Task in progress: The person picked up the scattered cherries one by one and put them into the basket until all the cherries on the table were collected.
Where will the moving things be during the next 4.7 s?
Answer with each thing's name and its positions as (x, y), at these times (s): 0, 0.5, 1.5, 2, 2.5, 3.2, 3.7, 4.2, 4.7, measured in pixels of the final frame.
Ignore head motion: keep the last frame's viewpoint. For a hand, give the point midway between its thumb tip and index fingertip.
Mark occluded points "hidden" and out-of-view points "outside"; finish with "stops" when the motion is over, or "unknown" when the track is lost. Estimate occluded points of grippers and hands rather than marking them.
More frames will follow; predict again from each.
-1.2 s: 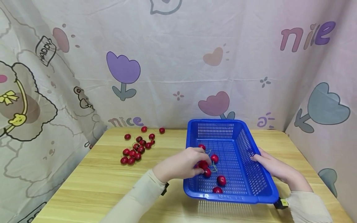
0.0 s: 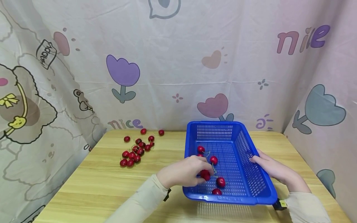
red cherry: (204, 174) (200, 189) stops
left hand: (206, 181) (206, 181) (196, 166) (186, 152) (170, 137) (162, 135) stops

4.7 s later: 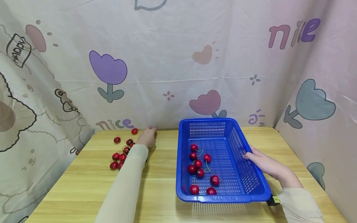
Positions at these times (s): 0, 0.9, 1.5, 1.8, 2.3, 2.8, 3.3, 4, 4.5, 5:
red cherry: (155, 133) (155, 136) (158, 135) (160, 135) (167, 134) (175, 133) (187, 139) (201, 160) (206, 183) (206, 183)
left hand: (151, 136) (153, 139) (157, 137) (159, 137) (167, 136) (175, 136) (187, 144) (203, 166) (206, 172) (200, 168)

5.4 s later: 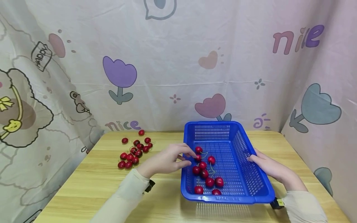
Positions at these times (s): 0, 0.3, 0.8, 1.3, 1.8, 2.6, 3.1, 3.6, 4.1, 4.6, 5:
left hand: (190, 163) (176, 160) (147, 154) (129, 154) (119, 155) (121, 157) (121, 157) (121, 157) (121, 156) (121, 154) (122, 151)

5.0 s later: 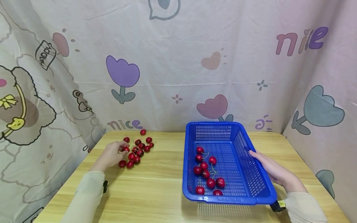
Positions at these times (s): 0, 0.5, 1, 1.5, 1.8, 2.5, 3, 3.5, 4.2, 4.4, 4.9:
red cherry: (126, 149) (130, 145) (142, 141) (159, 141) (170, 144) (190, 156) (197, 164) (201, 171) (203, 177) (201, 179) (200, 183)
left hand: (124, 150) (128, 146) (140, 142) (158, 144) (170, 147) (190, 160) (199, 169) (202, 176) (204, 181) (204, 181) (201, 175)

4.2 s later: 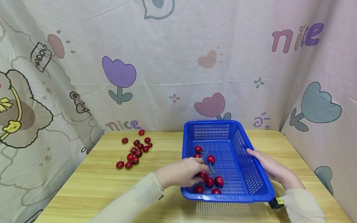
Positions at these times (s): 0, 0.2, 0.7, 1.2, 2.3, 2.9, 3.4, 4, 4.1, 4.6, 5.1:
left hand: (203, 180) (203, 180) (199, 174) (191, 167) (153, 148) (131, 154) (120, 162) (118, 166) stops

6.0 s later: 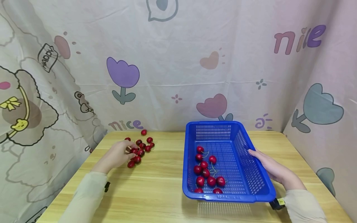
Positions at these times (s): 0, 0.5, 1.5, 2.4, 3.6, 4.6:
red cherry: (134, 151) (149, 142) (192, 134) (224, 154) (231, 169) (231, 169)
left hand: (131, 153) (147, 144) (191, 136) (224, 159) (234, 169) (208, 136)

